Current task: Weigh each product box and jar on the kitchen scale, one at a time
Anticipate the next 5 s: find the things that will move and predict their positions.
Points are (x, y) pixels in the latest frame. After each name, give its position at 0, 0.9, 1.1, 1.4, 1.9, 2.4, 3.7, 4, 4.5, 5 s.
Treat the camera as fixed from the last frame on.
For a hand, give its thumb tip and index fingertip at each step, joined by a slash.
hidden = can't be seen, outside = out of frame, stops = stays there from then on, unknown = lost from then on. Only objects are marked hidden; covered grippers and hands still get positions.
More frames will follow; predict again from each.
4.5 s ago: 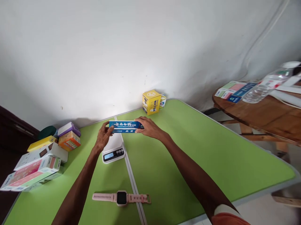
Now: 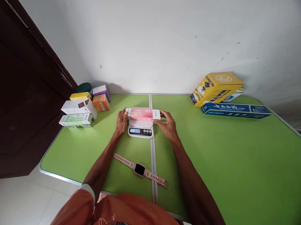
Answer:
pink and white toothpaste box: (142, 114) (142, 114) (142, 114) (142, 114) (142, 114) (143, 113) (245, 101) (246, 102) (240, 106) (240, 106)
right hand: (152, 119)/(157, 110) (165, 114)/(157, 114) (165, 114)/(157, 115) (165, 115)/(157, 115) (165, 115)/(157, 114) (149, 118)/(155, 106) (257, 107)/(265, 96) (257, 107)/(265, 99) (234, 112)/(248, 107) (150, 124)/(152, 119)

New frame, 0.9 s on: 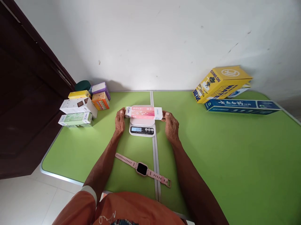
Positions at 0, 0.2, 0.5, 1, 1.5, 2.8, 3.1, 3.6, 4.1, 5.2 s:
pink and white toothpaste box: (143, 112) (144, 113) (144, 113) (143, 113) (144, 111) (252, 97) (253, 97) (247, 102) stops
right hand: (168, 112)/(159, 112) (168, 112)/(159, 113) (167, 112)/(159, 113) (167, 112)/(159, 112) (151, 116)/(156, 104) (265, 103)/(274, 91) (265, 103)/(273, 94) (240, 108)/(256, 103) (152, 122)/(153, 117) (88, 124)/(92, 113)

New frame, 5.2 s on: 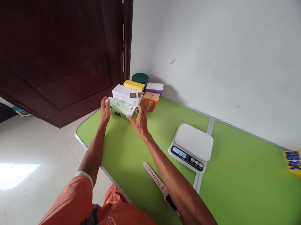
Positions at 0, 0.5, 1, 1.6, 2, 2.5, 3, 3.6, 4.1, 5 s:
light green and white toothpaste box: (121, 107) (122, 108) (183, 128) (195, 136) (194, 136) (195, 137) (195, 137) (198, 137) (197, 136) outside
left hand: (108, 97)/(107, 97) (111, 100)/(109, 98) (169, 122)/(164, 110) (182, 128)/(178, 119) (174, 122)/(172, 119) (176, 123)/(173, 122) (176, 123)/(173, 121) (186, 135)/(175, 115) (187, 138)/(180, 119) outside
right hand: (127, 114)/(136, 105) (128, 113)/(135, 108) (203, 141)/(214, 132) (227, 154)/(228, 144) (254, 160)/(228, 149) (260, 162)/(226, 150) (260, 162)/(225, 150) (256, 160)/(224, 149) (224, 157)/(230, 143) outside

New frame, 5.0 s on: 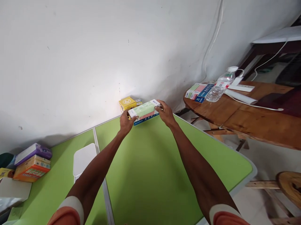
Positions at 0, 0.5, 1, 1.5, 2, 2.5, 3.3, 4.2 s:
slim black and white box: (9, 212) (9, 212) (9, 212) (9, 212) (9, 212) (9, 212) (9, 224) (63, 180)
left hand: (137, 117)/(130, 111) (140, 116)/(134, 111) (138, 120)/(132, 112) (96, 158)/(97, 156) (72, 170)/(73, 167) (77, 171)/(78, 168) outside (37, 207)/(35, 194)
right hand: (154, 107)/(154, 101) (155, 109)/(155, 103) (157, 111)/(161, 103) (106, 157)/(105, 151) (98, 158)/(101, 154) (99, 158)/(102, 154) (29, 212)/(33, 198) (69, 180)/(68, 166)

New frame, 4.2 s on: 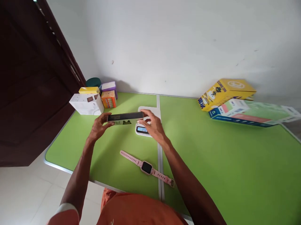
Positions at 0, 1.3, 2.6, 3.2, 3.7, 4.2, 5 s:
slim black and white box: (126, 118) (151, 114) (150, 113) (209, 109) (296, 93) (283, 98) (277, 101)
left hand: (115, 124)/(111, 115) (132, 109)/(136, 110) (142, 114)/(138, 108) (196, 111)/(188, 104) (262, 96)/(255, 89) (264, 90)/(247, 100) (202, 126)/(195, 126)
right hand: (138, 121)/(138, 111) (173, 115)/(164, 114) (165, 115)/(164, 111) (240, 115)/(230, 110) outside outside (256, 125)/(268, 111)

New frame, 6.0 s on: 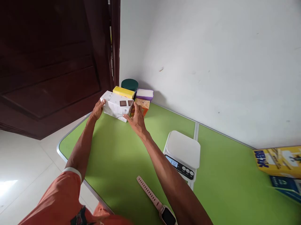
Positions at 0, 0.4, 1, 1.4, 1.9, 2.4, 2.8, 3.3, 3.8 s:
white carton with brown pictures: (117, 106) (115, 114) (150, 128) (198, 144) (195, 142) (191, 139) (194, 141) stops
left hand: (106, 99)/(109, 98) (110, 121)/(109, 111) (146, 141)/(140, 121) (188, 155)/(181, 128) (186, 150)/(180, 129) (177, 146)/(173, 133) (175, 144)/(172, 132) (175, 144)/(172, 133) (175, 143)/(170, 129)
right hand: (122, 114)/(132, 101) (123, 122)/(131, 108) (167, 148)/(174, 127) (214, 166)/(222, 146) (206, 158)/(215, 140) (206, 162)/(203, 147) (214, 167)/(204, 151) (216, 168)/(203, 150) (213, 166)/(204, 149)

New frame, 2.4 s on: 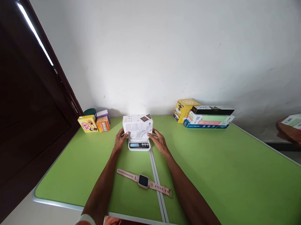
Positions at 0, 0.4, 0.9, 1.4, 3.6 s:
white carton with brown pictures: (138, 126) (138, 126) (138, 126) (139, 126) (227, 126)
left hand: (129, 132)/(128, 128) (126, 131)/(127, 128) (126, 131)/(128, 128) (126, 131)/(126, 127) (210, 141)/(203, 130)
right hand: (147, 133)/(148, 128) (149, 132)/(148, 130) (149, 132)/(148, 129) (148, 132)/(148, 128) (232, 133)/(234, 136)

